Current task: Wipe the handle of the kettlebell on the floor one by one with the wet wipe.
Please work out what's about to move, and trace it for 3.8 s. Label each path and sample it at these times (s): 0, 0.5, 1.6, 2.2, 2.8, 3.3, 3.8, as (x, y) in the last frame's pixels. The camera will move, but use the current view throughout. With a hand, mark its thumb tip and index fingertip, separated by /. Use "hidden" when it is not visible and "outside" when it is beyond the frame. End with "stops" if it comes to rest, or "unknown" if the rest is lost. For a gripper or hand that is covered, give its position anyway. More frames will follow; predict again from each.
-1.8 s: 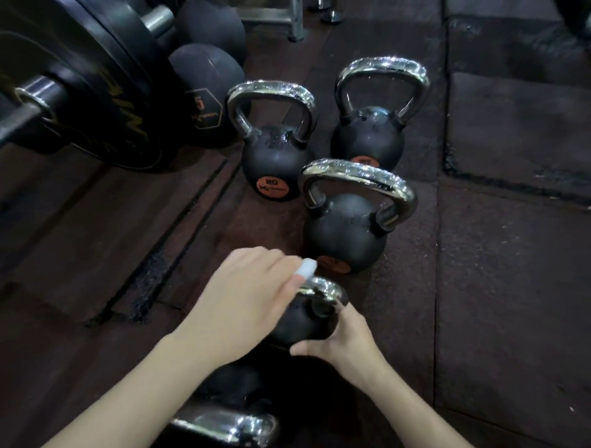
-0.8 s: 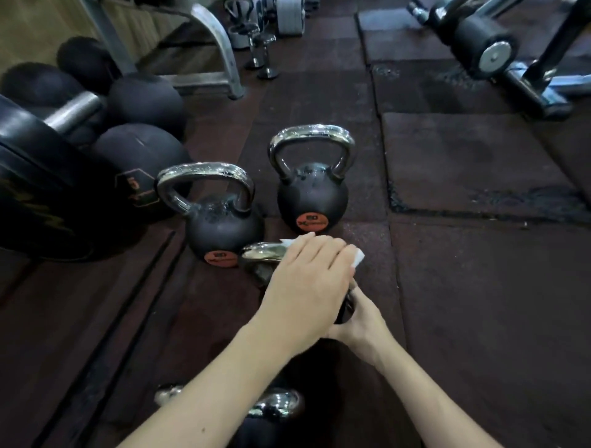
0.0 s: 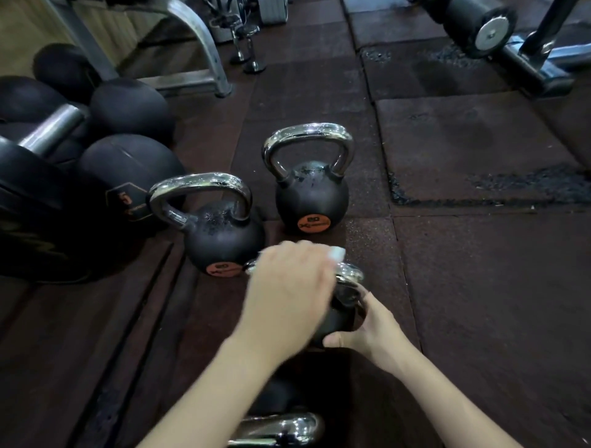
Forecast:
white wet wipe: (335, 254) (351, 258) (219, 172) (217, 181) (240, 173) (184, 171) (206, 169)
left hand: (323, 265)/(324, 267) (341, 265)/(338, 265) (213, 178)/(216, 172) (229, 182)/(239, 181) (225, 184)/(230, 182) (167, 167)/(189, 180) (194, 171)/(209, 174)
right hand: (320, 346)/(335, 292) (320, 344)/(333, 285) (231, 248)/(242, 207) (232, 233)/(233, 213) (238, 247)/(240, 212) (233, 248)/(242, 198) (233, 249)/(240, 198)

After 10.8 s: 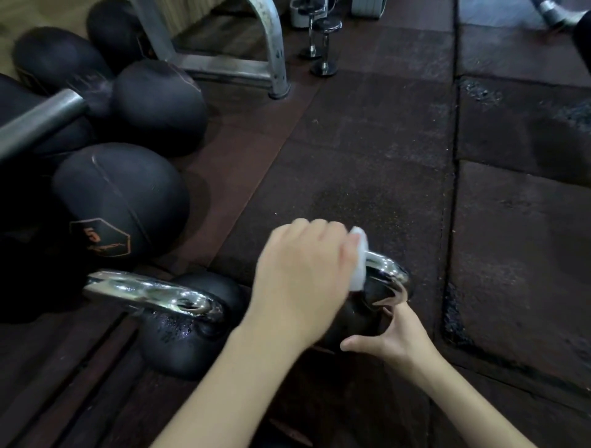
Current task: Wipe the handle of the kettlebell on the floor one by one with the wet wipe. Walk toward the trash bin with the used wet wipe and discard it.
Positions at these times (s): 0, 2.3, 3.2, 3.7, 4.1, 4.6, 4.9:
white wet wipe: (358, 258) (333, 260) hidden hidden hidden hidden hidden
left hand: (341, 243)/(342, 249) (317, 274)/(332, 241) unknown
right hand: (342, 358)/(361, 284) (356, 367)/(364, 282) unknown

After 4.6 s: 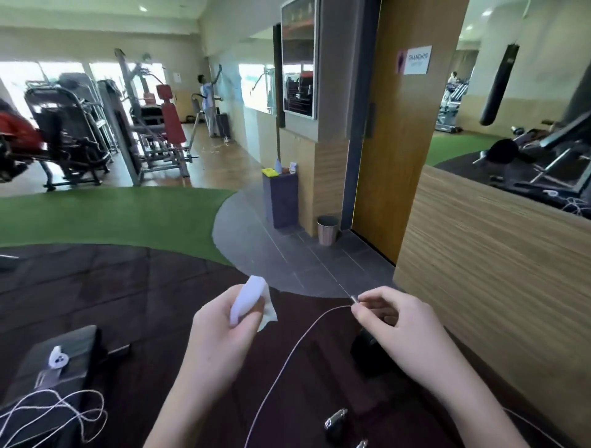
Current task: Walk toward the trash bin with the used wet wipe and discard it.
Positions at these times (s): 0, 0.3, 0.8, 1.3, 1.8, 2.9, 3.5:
white wet wipe: (253, 300) (253, 256) (259, 195) (275, 159) (296, 144) (330, 134) (331, 163)
left hand: (248, 315)/(259, 324) (251, 266)/(262, 268) (258, 202)/(258, 202) (275, 162)/(276, 166) (294, 146)/(294, 149) (330, 134)/(325, 134) (330, 163)/(327, 162)
right hand: (353, 309)/(357, 307) (328, 261)/(333, 263) (310, 205)/(316, 208) (315, 166)/(318, 169) (321, 150)/(325, 152) (344, 141)/(346, 144) (345, 166)/(346, 168)

